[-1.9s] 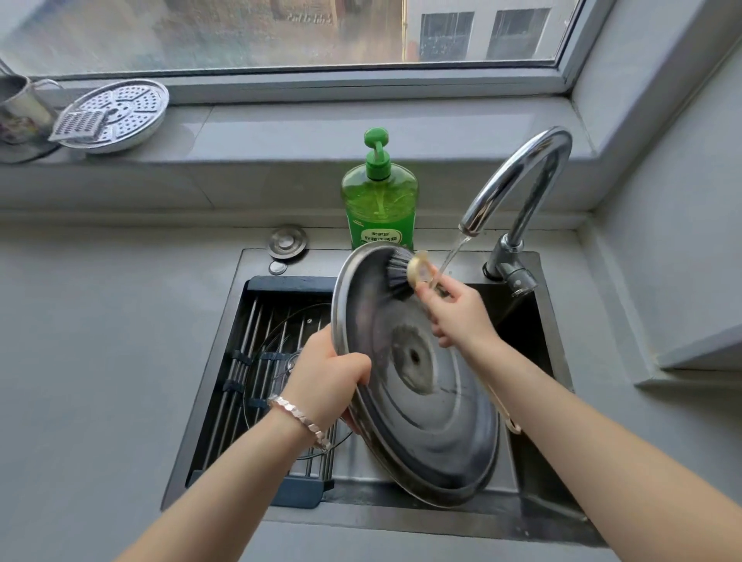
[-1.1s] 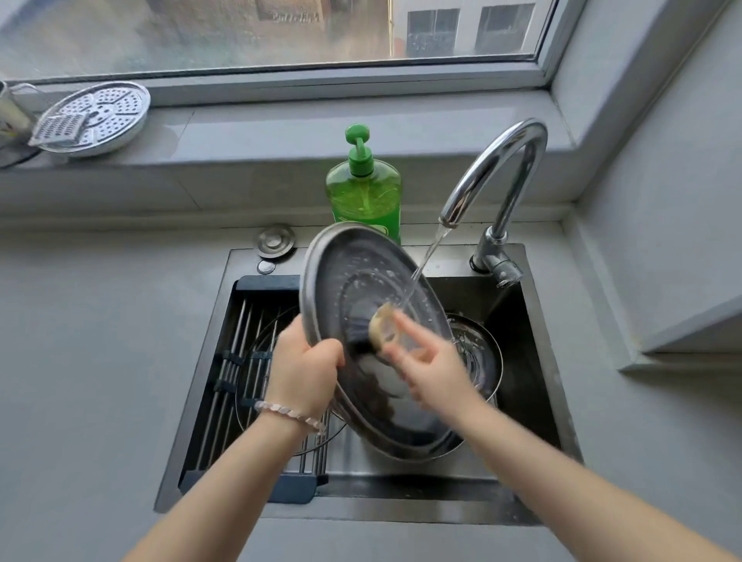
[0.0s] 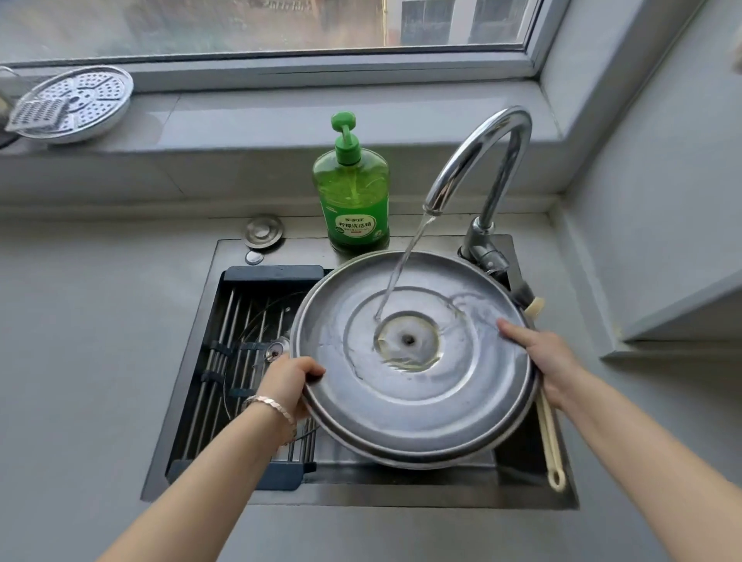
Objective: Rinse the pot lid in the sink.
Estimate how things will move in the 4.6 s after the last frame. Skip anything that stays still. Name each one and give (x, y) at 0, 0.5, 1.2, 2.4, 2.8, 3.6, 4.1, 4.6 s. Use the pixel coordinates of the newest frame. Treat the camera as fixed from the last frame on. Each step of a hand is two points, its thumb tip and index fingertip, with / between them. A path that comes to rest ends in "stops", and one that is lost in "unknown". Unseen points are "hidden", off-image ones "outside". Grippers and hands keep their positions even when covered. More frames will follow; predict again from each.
large steel pot lid with black knob: (412, 351) (405, 338) (430, 347) (400, 352) (399, 350) (358, 312) (341, 314) (342, 315)
dish brush with cream handle: (531, 308) (523, 322) (487, 313) (415, 265) (416, 252) (388, 350) (414, 375) (429, 359)
left hand: (319, 375)/(316, 369) (316, 319)/(317, 328) (399, 326)/(397, 324) (371, 275)/(350, 326) (368, 278)/(350, 330) (294, 252)/(318, 308) (253, 272)/(284, 317) (249, 276)/(283, 324)
right hand: (491, 323)/(488, 334) (488, 328)/(481, 338) (443, 420)/(456, 374) (413, 267)/(419, 230) (413, 251)/(422, 221) (391, 370)/(395, 321) (418, 385)/(418, 347) (429, 364)/(431, 340)

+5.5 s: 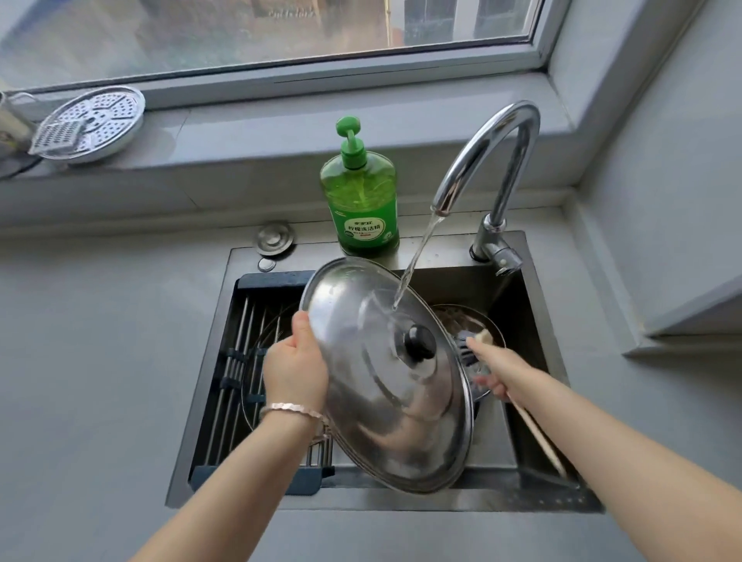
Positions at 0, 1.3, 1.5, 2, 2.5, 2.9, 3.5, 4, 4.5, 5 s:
large steel pot lid with black knob: (391, 371) (385, 307) (385, 319) (446, 351) (426, 349) (336, 333) (304, 354) (289, 342) (275, 345) (359, 296)
dish brush with cream handle: (478, 344) (494, 312) (488, 320) (552, 331) (476, 288) (359, 207) (355, 273) (353, 273) (365, 232) (494, 268)
left hand: (299, 305)/(315, 359) (283, 263)/(310, 296) (312, 261)/(326, 296) (409, 302)/(410, 299) (379, 266)/(373, 253) (235, 289)/(245, 295) (213, 380)/(219, 382) (281, 411)/(273, 381) (230, 274)/(188, 296) (355, 301)/(291, 286)
right hand: (462, 337)/(469, 361) (461, 326)/(463, 332) (459, 332)/(458, 342) (529, 350)/(541, 365) (424, 401)/(447, 350) (340, 282)/(353, 291) (329, 306)/(345, 303) (324, 307)/(327, 311) (321, 296)/(351, 291) (433, 319)/(455, 316)

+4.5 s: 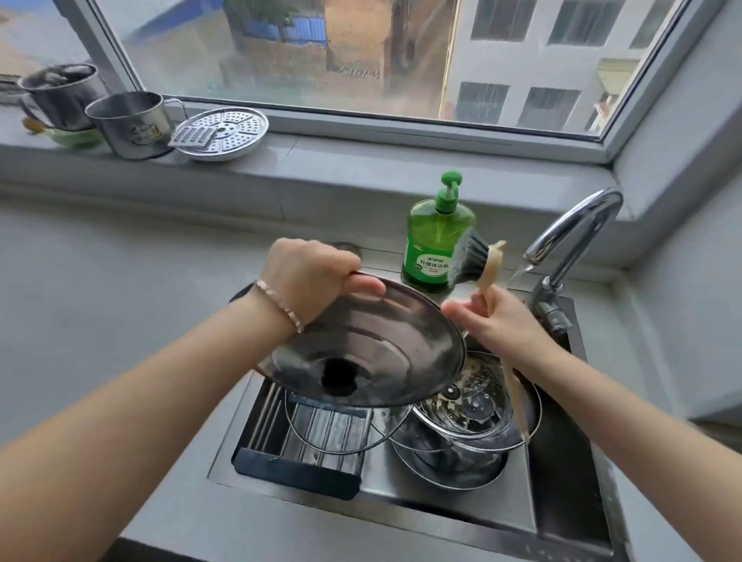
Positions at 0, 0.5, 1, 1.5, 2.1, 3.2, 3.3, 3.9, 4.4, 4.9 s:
large steel pot lid with black knob: (354, 345) (434, 318) (399, 331) (394, 367) (356, 387) (351, 383) stops
dish brush with cream handle: (483, 262) (574, 316) (537, 342) (543, 336) (468, 334) (562, 413) (560, 417) (577, 382) (486, 362) (492, 292)
glass lid with thin rim and black knob: (461, 396) (461, 396) (461, 396) (461, 396) (461, 396) (458, 394) (451, 394) (503, 413) (480, 348) (493, 359)
left hand: (392, 268)/(330, 281) (484, 311)/(423, 290) (454, 365)/(437, 393) (500, 316)/(443, 292) (387, 310)/(379, 281) (460, 412)/(456, 419) (453, 412)/(440, 427) (486, 417)/(470, 374) (450, 359)/(458, 302) (459, 364)/(465, 294)
right hand: (434, 305)/(457, 307) (508, 351)/(534, 351) (490, 362)/(510, 353) (503, 335)/(500, 380) (428, 353)/(437, 345) (567, 455)/(560, 448) (565, 457)/(558, 451) (572, 416)/(572, 413) (492, 377)/(486, 334) (494, 295)/(502, 273)

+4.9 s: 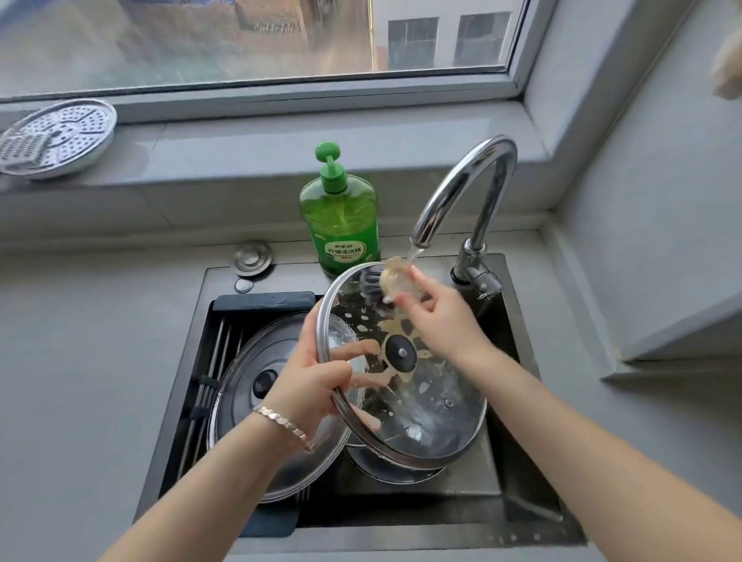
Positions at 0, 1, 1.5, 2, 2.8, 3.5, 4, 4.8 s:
dish brush with cream handle: (392, 282) (398, 196) (449, 295) (485, 457) (445, 328) (425, 317) (411, 366) (474, 369)
glass lid with thin rim and black knob: (401, 362) (385, 391) (456, 417) (502, 442) (504, 466) (524, 465) (523, 422) (567, 479)
chrome gooseneck faucet: (468, 169) (465, 165) (492, 187) stops
left hand: (355, 383)/(353, 297) (340, 363)/(333, 285) (383, 365)/(358, 297) (440, 384)/(423, 379) (386, 318)/(402, 346) (402, 322)/(409, 352) (363, 289)/(374, 326) (298, 292)/(312, 344)
right hand: (390, 288)/(403, 256) (407, 200)/(410, 230) (461, 286)/(453, 295) (480, 421)/(494, 416) (454, 343)/(445, 321) (432, 335)/(421, 309) (426, 398)/(410, 356) (482, 382)/(479, 355)

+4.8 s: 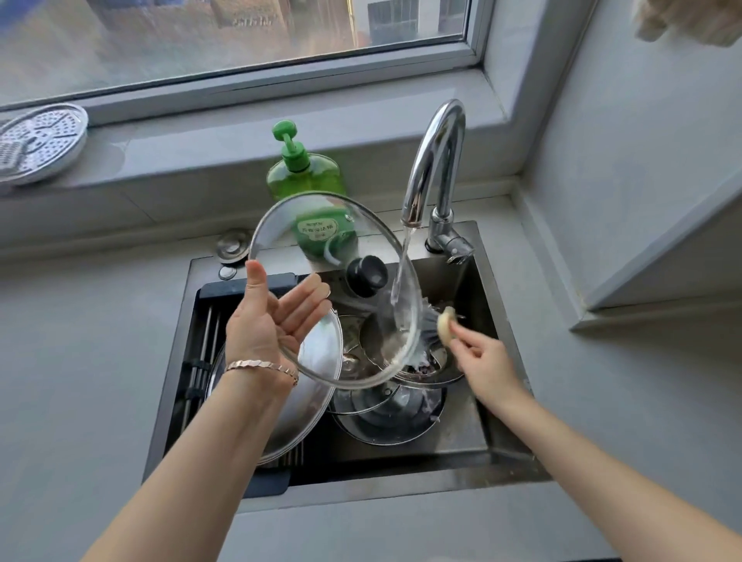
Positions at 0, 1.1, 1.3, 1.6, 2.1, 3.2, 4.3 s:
dish brush with cream handle: (442, 326) (478, 339) (465, 344) (477, 312) (508, 258) (425, 360) (418, 356)
glass lid with thin rim and black knob: (336, 290) (397, 325) (409, 366) (392, 363) (442, 348) (255, 349) (251, 355)
left hand: (255, 257)/(272, 303) (324, 277)/(329, 316) (346, 299)/(320, 360) (329, 325)/(332, 322) (381, 353)/(378, 337) (178, 381)/(222, 376) (347, 361)/(351, 350)
right hand: (449, 337)/(446, 313) (471, 327)/(465, 327) (460, 335)/(448, 354) (448, 337)/(447, 341) (491, 296)/(493, 300) (417, 370)/(415, 382) (434, 388)/(430, 379)

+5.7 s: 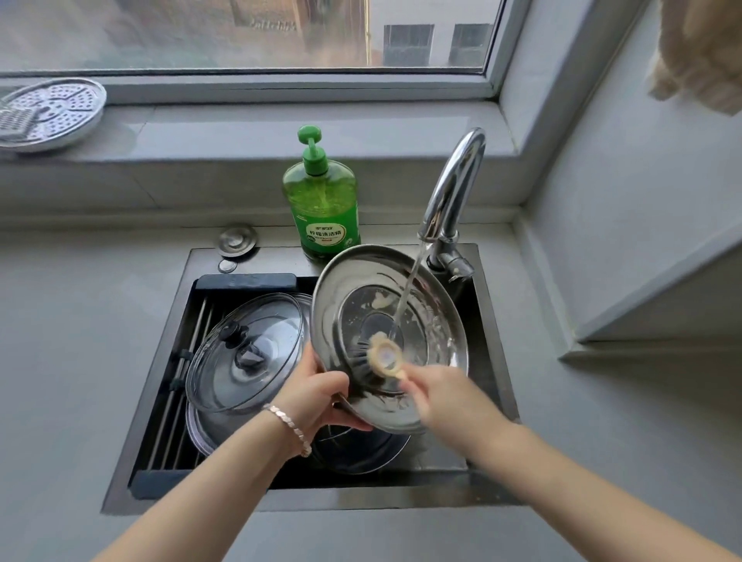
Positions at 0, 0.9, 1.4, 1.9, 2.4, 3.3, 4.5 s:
dish brush with cream handle: (381, 357) (405, 311) (349, 336) (438, 351) (471, 377) (433, 272) (427, 273)
wide steel-rimmed lid with glass center: (388, 336) (408, 386) (404, 360) (379, 359) (411, 390) (394, 369) (378, 357)
left hand: (356, 393)/(357, 342) (373, 421)/(378, 378) (362, 401)/(371, 355) (336, 405)/(347, 349) (378, 391)/(391, 393) (376, 322)/(379, 366) (396, 335)/(386, 344)
right hand: (404, 376)/(396, 377) (418, 330)/(411, 350) (361, 357)/(349, 356) (454, 360)/(450, 361) (474, 398)/(511, 418) (447, 304)/(445, 277) (433, 284)/(426, 275)

